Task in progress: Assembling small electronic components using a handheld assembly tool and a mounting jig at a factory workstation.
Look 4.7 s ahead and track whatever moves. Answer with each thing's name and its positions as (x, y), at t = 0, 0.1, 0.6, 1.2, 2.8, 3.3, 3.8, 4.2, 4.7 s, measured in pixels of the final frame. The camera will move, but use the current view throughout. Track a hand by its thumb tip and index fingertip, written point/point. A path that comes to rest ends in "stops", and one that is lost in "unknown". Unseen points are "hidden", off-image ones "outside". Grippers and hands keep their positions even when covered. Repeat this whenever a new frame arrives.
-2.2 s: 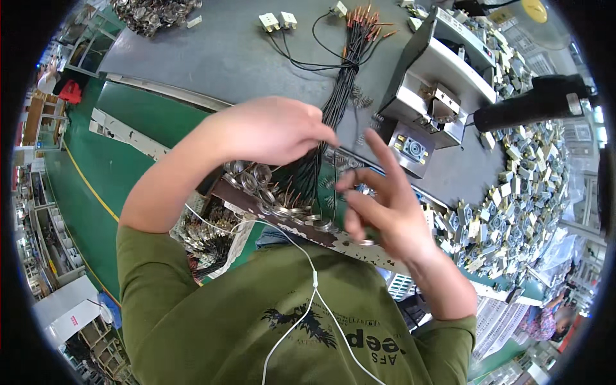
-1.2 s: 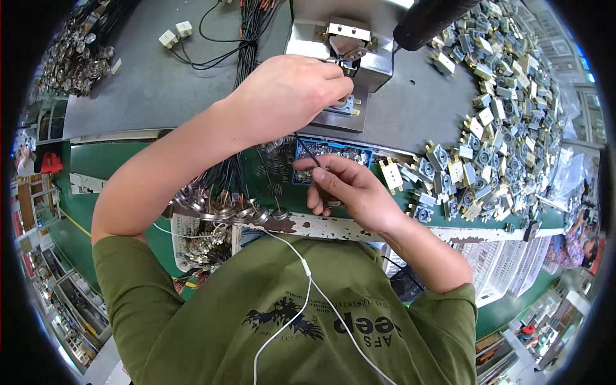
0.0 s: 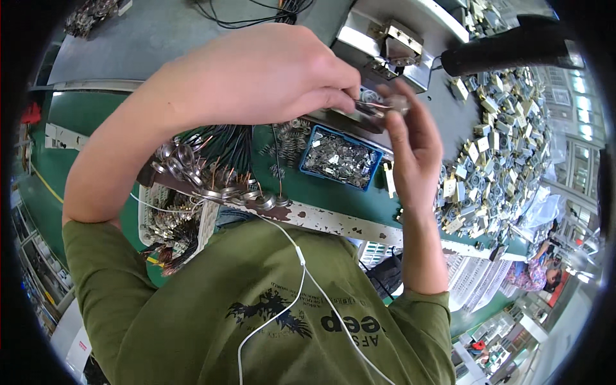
black electric screwdriver: (508, 48) (508, 48) (508, 48) (508, 48) (531, 77) (520, 58) (511, 41) (511, 48) (511, 92)
black sensor wire with metal disc: (385, 105) (404, 98) (368, 114) (360, 119) (367, 100) stops
left hand: (336, 104)/(334, 94) (344, 112)/(345, 110) (332, 112)/(330, 104) (330, 129)/(318, 114) (353, 102)/(357, 87) (353, 107)/(355, 92) (352, 105)/(355, 94) (351, 108)/(363, 94) (355, 107)/(366, 90)
right hand: (395, 110)/(395, 83) (411, 105)/(407, 77) (375, 119)/(362, 99) (362, 135)/(359, 106) unknown

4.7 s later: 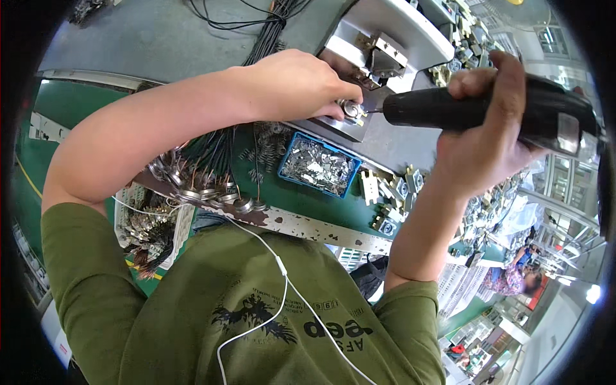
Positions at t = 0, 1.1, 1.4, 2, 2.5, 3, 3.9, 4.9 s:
black electric screwdriver: (493, 110) (461, 100) (462, 123) (507, 103) (496, 46) (492, 91) (473, 73) (451, 68)
left hand: (338, 116)/(349, 100) (334, 115)/(341, 102) (333, 119)/(346, 107) (315, 170)/(320, 164) (323, 172)/(323, 165) (327, 115)/(328, 108) (323, 112)/(326, 106) (326, 113)/(331, 95)
right hand: (509, 63)/(507, 62) (450, 43)/(454, 49) (515, 90)/(507, 77) (555, 86)/(553, 86) (490, 3)/outside (505, 35)/(506, 34) (400, 17)/(473, 21) (402, 20)/(427, 18)

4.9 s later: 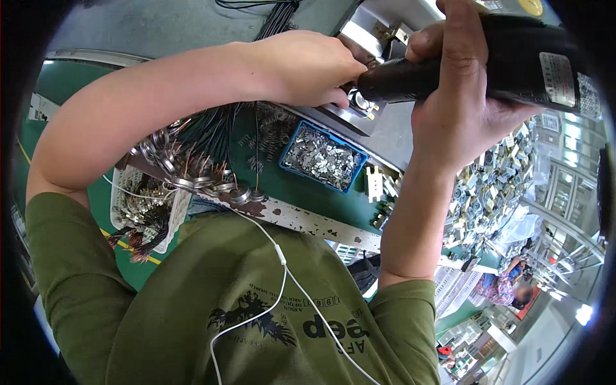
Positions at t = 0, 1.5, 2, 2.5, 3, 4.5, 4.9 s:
black electric screwdriver: (481, 69) (514, 76) stops
cream and grey thermostat housing: hidden (455, 112) (423, 147) (386, 129) (368, 103) stops
black sensor wire with metal disc: hidden (257, 168) (257, 168) (257, 168) (257, 168) (345, 141) (343, 155)
small coil spring: hidden hidden hidden (292, 26) (297, 43) hidden hidden
left hand: (337, 103)/(343, 84) (294, 94)/(296, 77) (303, 76)/(309, 62) (296, 34)/(302, 24) (287, 43)/(293, 28) (357, 100)/(367, 90) (355, 101)/(359, 94)
right hand: (435, 11)/(460, 14) (445, 114)/(458, 99) (438, 155)/(425, 114) (387, 137)/(392, 97) (366, 119)/(379, 93) (346, 161)/(344, 153) (336, 166)/(332, 152)

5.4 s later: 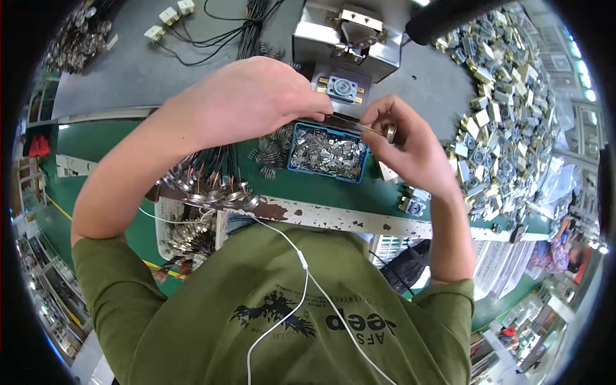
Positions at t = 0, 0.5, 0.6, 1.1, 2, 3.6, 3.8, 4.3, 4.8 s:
black electric screwdriver: (450, 13) (450, 13) (450, 13) (450, 13) (450, 13) (450, 13) (486, 37) (485, 27) (480, 18)
black sensor wire with metal disc: (375, 130) (365, 123) (355, 120) (348, 114) (360, 109) (338, 90) (344, 90) (333, 90) (333, 90)
left hand: (299, 119)/(317, 107) (312, 111)/(319, 101) (311, 105)/(317, 92) (308, 110)/(309, 95) (300, 113)/(302, 102) (324, 97)/(342, 82) (332, 100)/(345, 82) (329, 99)/(341, 84) (330, 101)/(338, 88)
right hand: (364, 143)/(366, 117) (376, 123)/(362, 97) (375, 119)/(353, 97) (371, 114)/(351, 92) (369, 124)/(366, 94) unknown

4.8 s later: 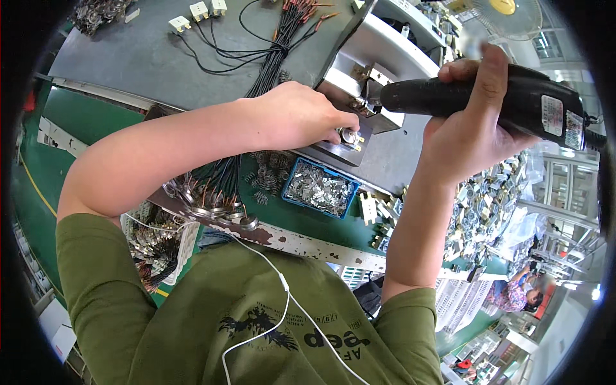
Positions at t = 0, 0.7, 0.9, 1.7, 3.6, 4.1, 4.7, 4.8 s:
black electric screwdriver: (483, 99) (481, 95) (482, 88) (469, 131) (490, 122) (487, 109) (485, 98) (485, 100)
left hand: (332, 140)/(341, 130) (332, 140)/(341, 130) (332, 139)/(349, 128) (331, 141)/(344, 125) (320, 198)/(324, 194) (316, 201)/(331, 199) (309, 200)/(320, 198) (309, 199)/(319, 196)
right hand: (492, 50)/(525, 77) (486, 48)/(525, 75) (482, 33)/(529, 58) (470, 86)/(481, 87) (527, 94)/(537, 101) (496, 58)/(530, 88) (483, 50)/(527, 81) (481, 51)/(525, 76)

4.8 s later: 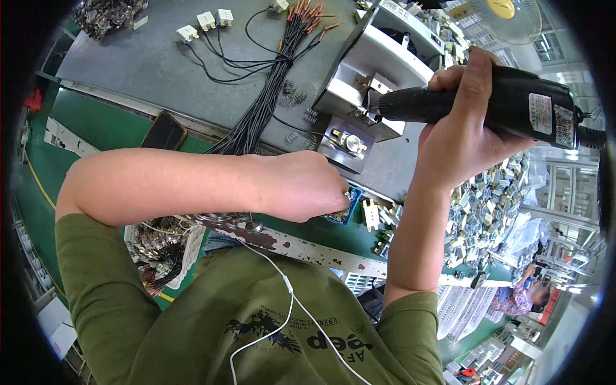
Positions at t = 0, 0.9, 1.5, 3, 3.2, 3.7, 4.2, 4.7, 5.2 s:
black electric screwdriver: (481, 105) (481, 124) (472, 126) (478, 127) (467, 95) stops
cream and grey thermostat housing: hidden hidden hidden hidden hidden (452, 177) (385, 160) (350, 138) (348, 139)
small coil spring: hidden hidden hidden hidden hidden hidden (308, 127) (312, 115) (310, 100)
left hand: (313, 204)/(322, 202) (335, 141)/(336, 138) (326, 145)/(329, 140) (327, 152)/(349, 143) (321, 152)/(342, 144) (292, 119)/(295, 107) (295, 130)/(303, 122) (302, 117)/(307, 108) (303, 102)/(309, 90)
right hand: (475, 57)/(519, 79) (472, 68)/(483, 78) (437, 67)/(469, 72) (483, 84)/(497, 88) (509, 155)/(555, 181) (448, 178)/(452, 163) (376, 179)/(384, 137) (355, 151)/(360, 129) (362, 154)/(363, 130)

